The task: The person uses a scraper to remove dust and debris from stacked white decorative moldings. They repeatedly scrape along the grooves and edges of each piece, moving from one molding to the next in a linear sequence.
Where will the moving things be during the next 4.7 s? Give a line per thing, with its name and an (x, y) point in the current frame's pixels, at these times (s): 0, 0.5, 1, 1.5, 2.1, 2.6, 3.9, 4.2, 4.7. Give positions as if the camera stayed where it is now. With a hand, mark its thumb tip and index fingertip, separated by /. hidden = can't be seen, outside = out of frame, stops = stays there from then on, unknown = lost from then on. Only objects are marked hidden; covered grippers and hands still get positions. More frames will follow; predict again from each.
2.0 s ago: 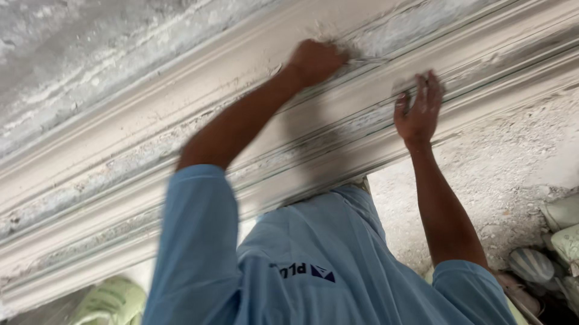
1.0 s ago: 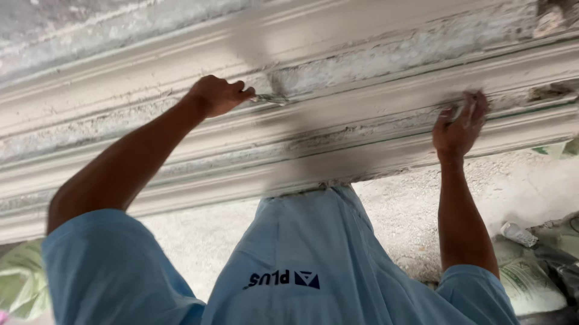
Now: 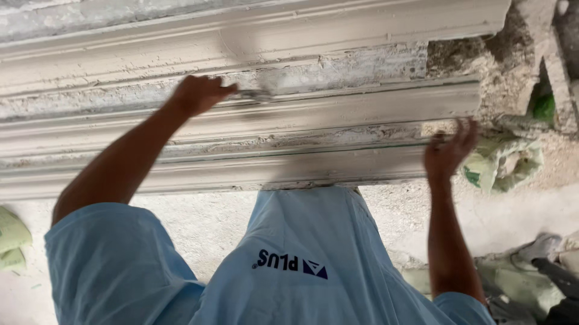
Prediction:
metal scraper with purple handle: (249, 94) (302, 85) (285, 81) (375, 81) (436, 73) (230, 146) outside outside outside
left hand: (230, 94)/(245, 85) (286, 79)/(302, 73) (271, 80)/(279, 69) (361, 81)/(369, 71) (422, 76)/(428, 70) (236, 166)/(227, 157) (24, 166)/(14, 170) outside outside
right hand: (441, 128)/(456, 115) (452, 116)/(476, 102) (450, 122)/(475, 107) (448, 122)/(475, 109) (449, 122)/(479, 106) (424, 91)/(451, 76) (4, 133)/outside (20, 131)/(10, 116) (11, 132)/(1, 121)

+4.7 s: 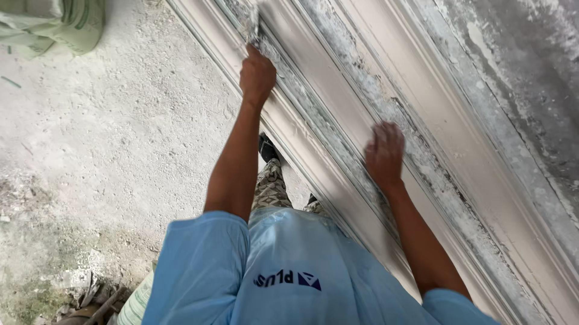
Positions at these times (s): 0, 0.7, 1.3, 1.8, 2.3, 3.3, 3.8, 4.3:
metal scraper with purple handle: (255, 29) (255, 24) (293, 101) (291, 88) (394, 221) (396, 216) outside outside
left hand: (272, 63)/(258, 52) (263, 38)/(260, 42) (275, 109)/(277, 95) (265, 93)/(279, 93) (375, 216)/(376, 213) (390, 230)/(395, 222) outside/(458, 323) outside
right hand: (371, 142)/(375, 125) (333, 98)/(339, 79) (365, 164)/(377, 150) (385, 256)/(402, 257) (390, 248)/(411, 252) outside outside outside

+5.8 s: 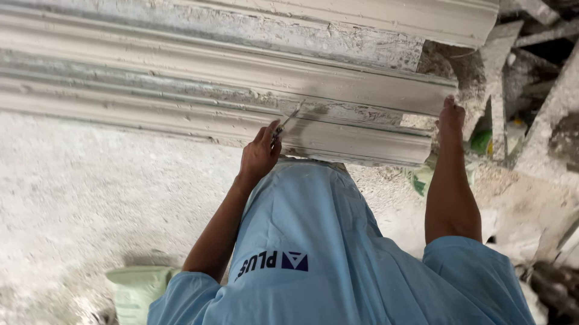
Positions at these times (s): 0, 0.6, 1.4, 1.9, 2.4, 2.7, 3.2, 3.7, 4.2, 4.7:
metal scraper with purple handle: (286, 123) (260, 109) (259, 92) (243, 83) (250, 89) (383, 107) (426, 115) (422, 121) (281, 92) (238, 91)
narrow white plaster molding: (213, 122) (213, 122) (213, 122) (213, 122) (213, 122) (213, 122) (213, 122) (213, 122) (213, 122) (225, 123)
left hand: (277, 140)/(274, 120) (252, 135)/(252, 116) (247, 93)/(259, 85) (235, 97)/(243, 82) (254, 103)/(264, 96) (353, 119)/(364, 110) (413, 125)/(414, 117) (413, 127)/(416, 118) (258, 106)/(271, 94) (206, 100)/(227, 96)
right hand: (451, 87)/(448, 99) (449, 78)/(445, 87) (366, 114)/(369, 113) (363, 113)/(364, 109) (401, 121)/(409, 112) (409, 119)/(421, 109) (436, 121)/(451, 112) (432, 122)/(443, 113) (428, 123)/(424, 117) (430, 125)/(428, 122)

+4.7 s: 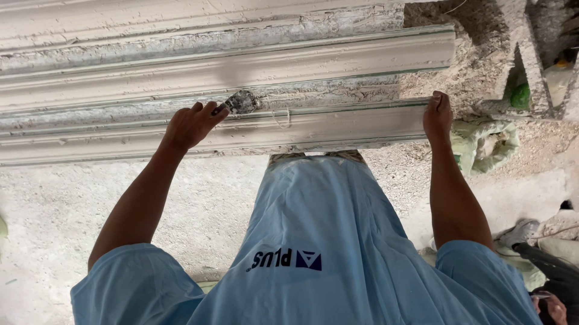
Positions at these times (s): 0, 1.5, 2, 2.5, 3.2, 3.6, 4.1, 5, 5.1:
metal scraper with purple handle: (234, 103) (366, 88) (370, 88) (372, 90) (338, 108) (288, 142) (246, 156) (80, 222) (64, 217)
narrow white plaster molding: (226, 135) (219, 136) (222, 137) (223, 139) (215, 133) (55, 134) stops
left hand: (208, 118)/(225, 111) (351, 96)/(359, 91) (350, 99)/(364, 91) (359, 98)/(372, 89) (327, 130)/(325, 113) (294, 163)/(281, 155) (255, 171)/(237, 164) (100, 234)/(89, 229) (85, 230)/(75, 225)
right hand: (437, 90)/(435, 88) (430, 98)/(435, 96) (432, 97)/(435, 95) (431, 97)/(434, 95) (425, 99)/(439, 87) (442, 35)/(435, 34) (414, 47)/(431, 35) (142, 203)/(140, 198) (129, 205)/(130, 201)

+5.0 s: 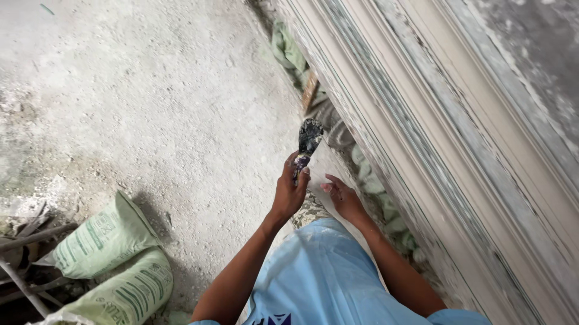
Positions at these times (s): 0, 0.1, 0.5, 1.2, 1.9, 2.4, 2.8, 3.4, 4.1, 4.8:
metal scraper with purple handle: (307, 146) (298, 125) (243, 105) outside outside outside outside outside outside outside
left hand: (303, 170)/(295, 153) (293, 150)/(286, 135) (250, 118)/(246, 115) outside outside outside outside outside outside outside
right hand: (331, 187)/(327, 178) (316, 171)/(314, 166) (273, 110)/(268, 100) outside outside outside outside outside outside outside

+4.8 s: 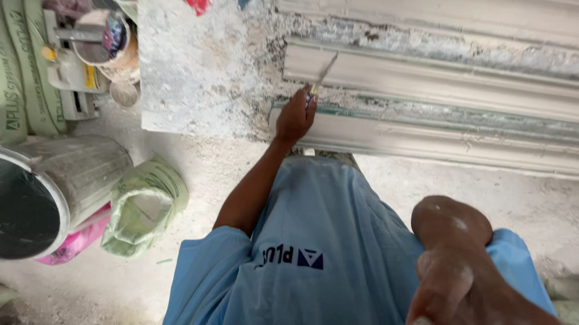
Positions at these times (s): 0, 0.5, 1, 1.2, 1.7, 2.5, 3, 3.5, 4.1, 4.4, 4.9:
metal scraper with purple handle: (319, 79) (322, 80) (327, 88) (338, 106) (344, 113) (422, 122) (467, 119) (486, 122) (571, 128) (522, 132) (552, 134)
left hand: (315, 99)/(309, 86) (316, 99)/(310, 87) (318, 102)/(318, 88) (320, 115)/(322, 101) (324, 106)/(336, 104) (394, 112)/(404, 110) (451, 113)/(456, 109) (473, 122)/(480, 109) (558, 114)/(563, 115) (516, 121)/(530, 120) (547, 124)/(561, 126)
right hand: (473, 316)/(475, 316) (476, 312)/(479, 310) (385, 129)/(382, 131) (406, 131)/(402, 132) (426, 138)/(477, 145) (413, 153)/(475, 159) (400, 147)/(454, 155) (537, 178)/(554, 172) (569, 177)/(578, 172) outside outside

